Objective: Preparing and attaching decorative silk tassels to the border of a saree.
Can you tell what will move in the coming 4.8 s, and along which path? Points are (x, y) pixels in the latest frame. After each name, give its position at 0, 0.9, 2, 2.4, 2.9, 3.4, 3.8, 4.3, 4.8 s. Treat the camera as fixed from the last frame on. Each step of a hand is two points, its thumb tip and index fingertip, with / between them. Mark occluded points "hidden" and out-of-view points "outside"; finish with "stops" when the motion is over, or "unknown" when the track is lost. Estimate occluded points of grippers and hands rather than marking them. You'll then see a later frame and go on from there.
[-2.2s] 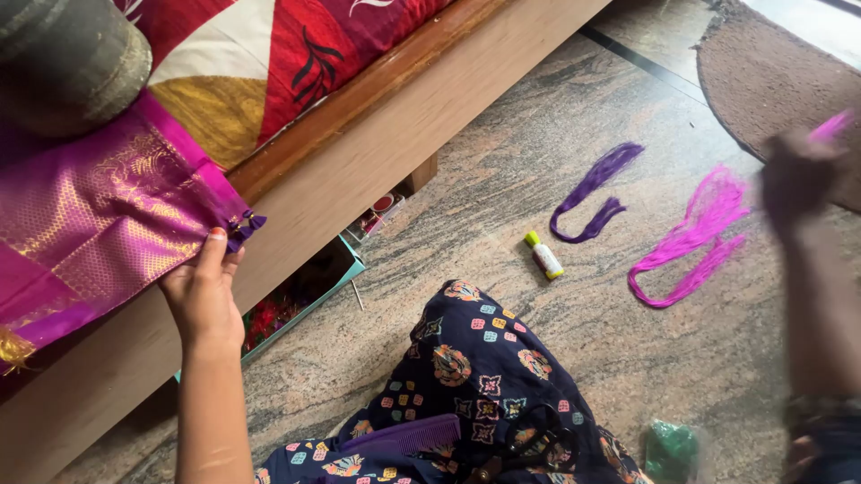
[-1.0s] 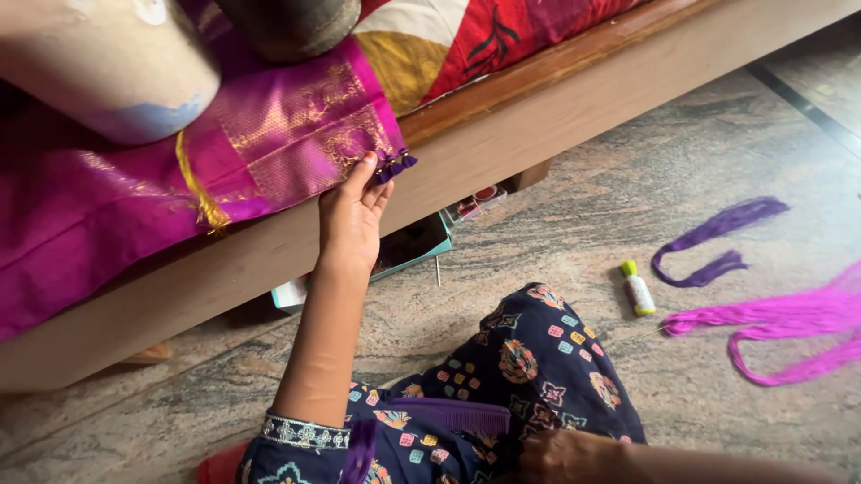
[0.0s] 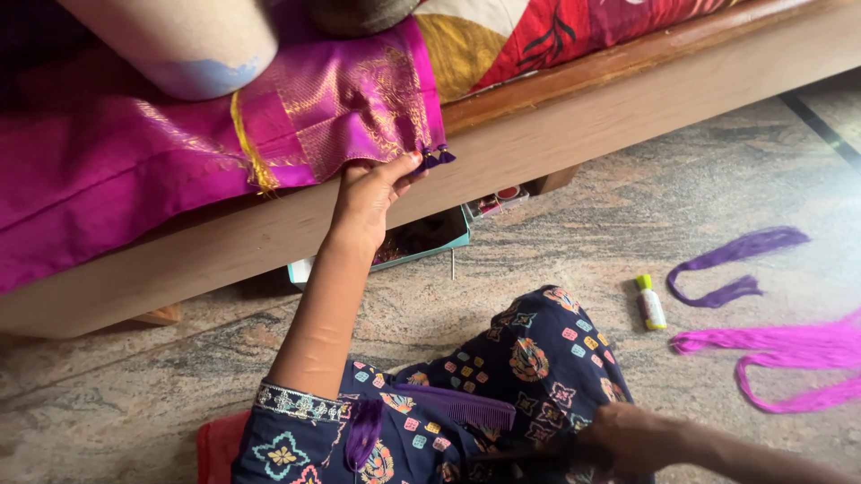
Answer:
black-handled scissors: (552, 460) (563, 180) (558, 192) (551, 180) (543, 178) (558, 184) (544, 178) (542, 236) (498, 432)
magenta saree with gold border and tassels: (242, 141) (218, 139) (223, 146) (224, 149) (222, 151) (226, 150) (223, 153) (220, 149) (208, 158)
left hand: (414, 157)/(413, 156) (424, 167)/(429, 167) (425, 169)/(432, 172) (428, 170)/(432, 171) (429, 172)/(435, 172) (426, 172)/(431, 172) (426, 172)/(432, 171) (415, 169)/(423, 174) (413, 174)/(419, 175)
right hand: (600, 464)/(590, 449) (611, 219)/(631, 203) (610, 230)/(632, 211) (604, 219)/(626, 200) (598, 216)/(622, 195) (611, 223)/(631, 205) (597, 217)/(622, 197) (590, 270)/(613, 249) (555, 452)/(545, 425)

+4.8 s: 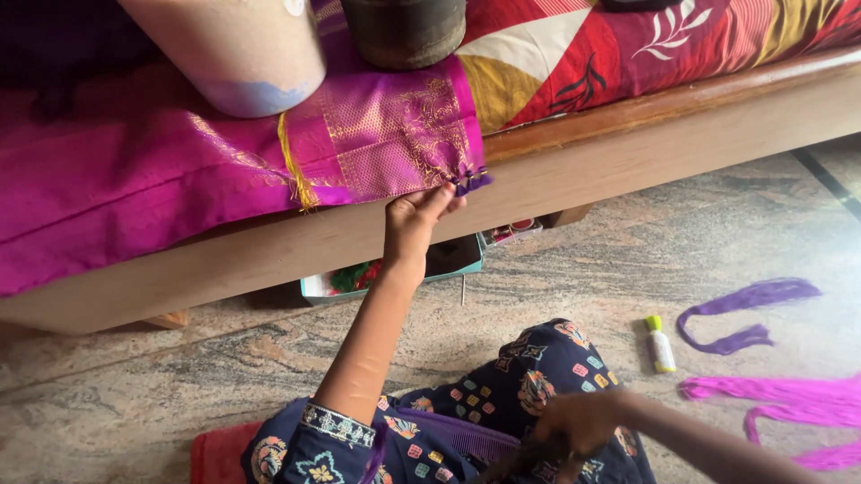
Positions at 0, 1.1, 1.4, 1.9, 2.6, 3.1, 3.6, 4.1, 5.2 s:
black-handled scissors: (522, 460) hidden hidden hidden hidden outside stops
magenta saree with gold border and tassels: (256, 159) (257, 152) (252, 155) (263, 147) (266, 144) (270, 143) (281, 132) (278, 127) (287, 125)
left hand: (451, 191)/(455, 192) (445, 183)/(446, 186) (445, 184)/(450, 186) (410, 164)/(446, 161) (450, 187)/(452, 184) (462, 203)/(465, 204) (482, 178)/(498, 165) (452, 175)/(451, 170) (442, 172)/(450, 174)
right hand: outside/(559, 454) (474, 167)/(468, 163) (462, 183)/(464, 183) (501, 212)/(498, 212) (462, 179)/(462, 172) (454, 169)/(440, 181) (467, 179)/(457, 175) (465, 174)/(459, 173) (479, 188)/(472, 196)

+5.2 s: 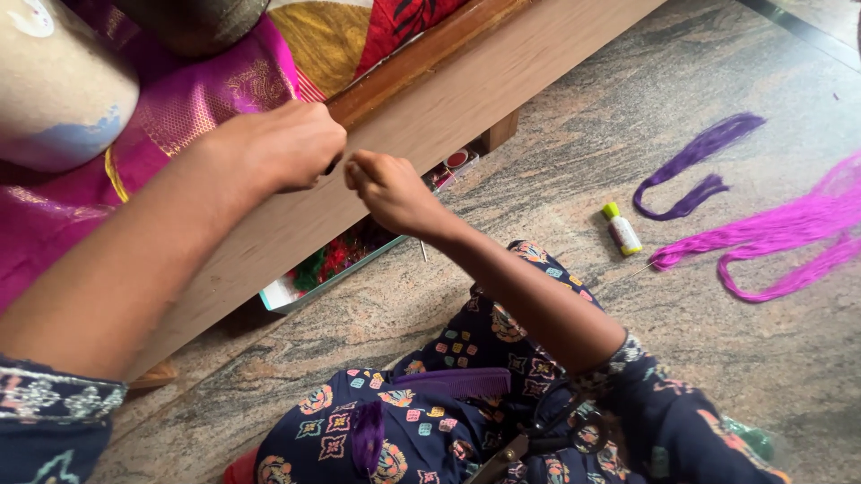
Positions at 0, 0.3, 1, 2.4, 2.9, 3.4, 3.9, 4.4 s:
black-handled scissors: (527, 446) (527, 446) (524, 422) (387, 139) (398, 137) (388, 141) (401, 140) (403, 149)
magenta saree with gold border and tassels: (101, 188) (109, 184) (77, 184) (87, 191) (87, 194) stops
left hand: (304, 169)/(318, 167) (313, 161)/(322, 168) (311, 108)/(328, 107) (303, 115)/(315, 113) (297, 114)/(309, 109) (301, 118)/(310, 116) (298, 120)/(307, 118) (304, 126)/(312, 125)
right hand: (354, 169)/(355, 179) (446, 296)/(448, 296) (577, 423)/(564, 409) (458, 218)/(489, 201) (462, 219)/(499, 201) (457, 217)/(489, 199) (463, 216)/(494, 198) (465, 216)/(493, 196)

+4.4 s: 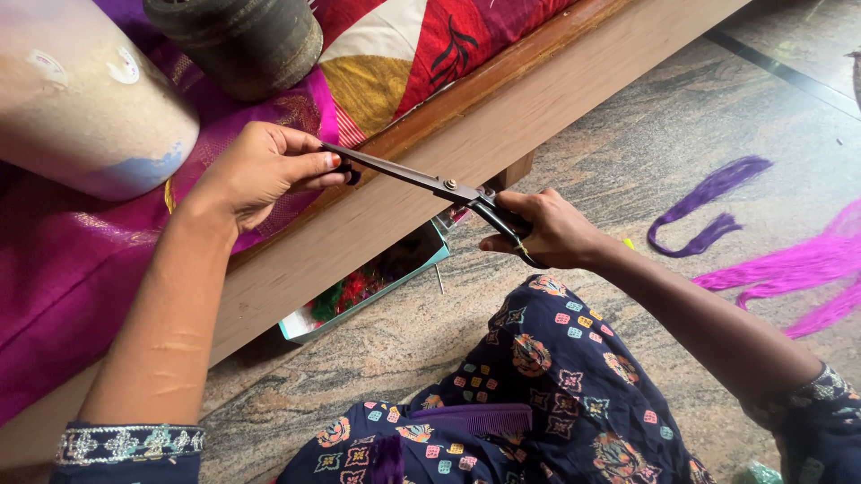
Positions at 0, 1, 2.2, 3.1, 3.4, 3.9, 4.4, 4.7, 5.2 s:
black-handled scissors: (455, 191) (537, 473) hidden hidden hidden hidden hidden hidden hidden
magenta saree with gold border and tassels: (128, 229) (157, 235) (155, 253) (158, 255) (167, 252) (163, 255) (172, 254) (165, 254) (165, 259)
left hand: (331, 161)/(338, 160) (350, 194)/(362, 183) (343, 202)/(356, 205) (307, 206)/(356, 191) (368, 196)/(386, 191) (356, 219)/(365, 211) (363, 212)/(366, 206) (309, 208)/(359, 194) (344, 210)/(366, 215)
right hand: (483, 247)/(509, 229) (572, 475)/(569, 464) (367, 198)/(370, 179) (391, 169)/(390, 173) (396, 176)/(392, 177) (394, 184)/(387, 185) (392, 188)/(386, 186) (393, 176)/(390, 174) (393, 179)/(396, 169)

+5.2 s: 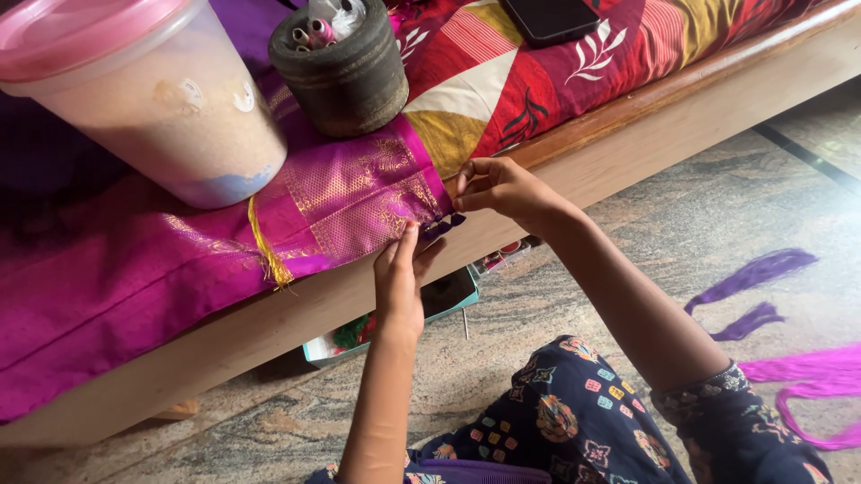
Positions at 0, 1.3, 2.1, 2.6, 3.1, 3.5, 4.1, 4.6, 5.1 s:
left hand: (410, 226)/(426, 234) (390, 206)/(387, 207) (415, 188)/(381, 152) (419, 193)/(387, 150) (444, 270)/(437, 234) (411, 231)/(421, 235) (417, 242)/(412, 230) (419, 239)/(421, 236) (432, 246)/(441, 248)
right hand: (459, 205)/(463, 196) (445, 184)/(446, 194) (448, 179)/(444, 186) (449, 179)/(444, 186) (476, 197)/(470, 192) (461, 199)/(448, 206) (432, 227)/(426, 228) (435, 228)/(428, 230) (452, 214)/(447, 214)

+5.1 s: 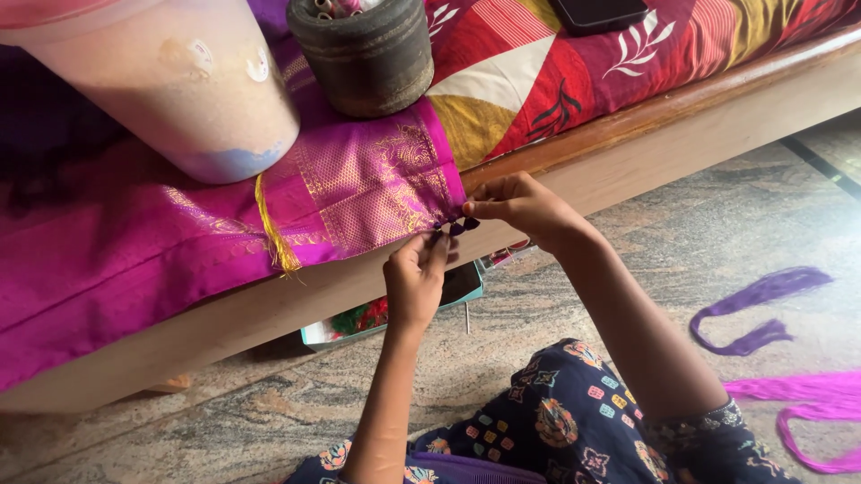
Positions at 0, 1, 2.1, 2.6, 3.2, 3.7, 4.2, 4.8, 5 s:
magenta saree with gold border and tassels: (242, 226) (241, 229) (244, 226) (242, 228) (236, 225) (240, 223) (240, 222) (230, 205) (230, 205)
left hand: (446, 241)/(455, 243) (436, 230)/(447, 228) (455, 227)/(461, 224) (389, 227)/(441, 208) (412, 218)/(431, 215) (427, 219)/(432, 218) (381, 217)/(439, 200) (404, 317)/(437, 305) (374, 401)/(401, 383)
right hand: (469, 209)/(463, 209) (473, 215)/(468, 214) (473, 209)/(469, 213) (486, 196)/(476, 199) (480, 206)/(470, 197) (455, 223)/(460, 186) (486, 255)/(484, 245) (501, 378)/(495, 371) (500, 398)/(496, 389)

